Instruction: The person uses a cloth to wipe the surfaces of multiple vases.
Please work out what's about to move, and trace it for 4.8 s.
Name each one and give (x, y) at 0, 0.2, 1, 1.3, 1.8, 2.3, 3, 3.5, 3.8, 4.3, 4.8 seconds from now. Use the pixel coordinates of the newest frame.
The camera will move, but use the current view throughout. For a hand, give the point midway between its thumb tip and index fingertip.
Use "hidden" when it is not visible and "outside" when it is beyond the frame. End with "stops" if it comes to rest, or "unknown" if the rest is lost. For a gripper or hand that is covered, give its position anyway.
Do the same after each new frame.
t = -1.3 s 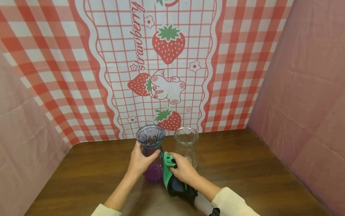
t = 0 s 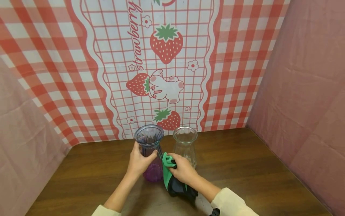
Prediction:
green and black cloth: (176, 178) (173, 171) (173, 171) (175, 176) (169, 164) (170, 167) (185, 173) (205, 169) (213, 164) (204, 161) (201, 170)
left hand: (155, 144) (155, 144) (156, 143) (156, 143) (154, 143) (153, 143) (150, 148) (166, 157) (179, 152) (183, 141) (185, 141)
right hand: (171, 160) (170, 153) (169, 154) (171, 158) (168, 144) (168, 150) (179, 155) (198, 153) (208, 147) (203, 143) (200, 152)

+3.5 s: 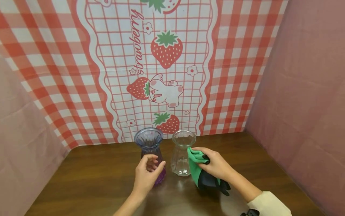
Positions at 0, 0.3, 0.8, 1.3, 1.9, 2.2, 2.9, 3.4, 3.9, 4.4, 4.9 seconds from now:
green and black cloth: (204, 172) (211, 166) (203, 164) (200, 172) (200, 167) (196, 168) (201, 173) (200, 167) (202, 175) (203, 164) (202, 169)
left hand: (165, 160) (178, 154) (182, 143) (184, 143) (184, 144) (184, 144) (186, 144) stops
right hand: (196, 156) (206, 150) (202, 146) (199, 155) (201, 150) (198, 151) (202, 156) (200, 149) (200, 160) (202, 148) (200, 152)

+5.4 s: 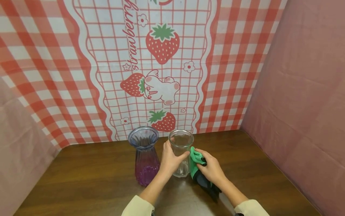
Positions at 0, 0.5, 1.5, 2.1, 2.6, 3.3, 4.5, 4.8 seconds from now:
right hand: (199, 155) (197, 148) (201, 152) (197, 148) (198, 155) (197, 152) (198, 150) (198, 154)

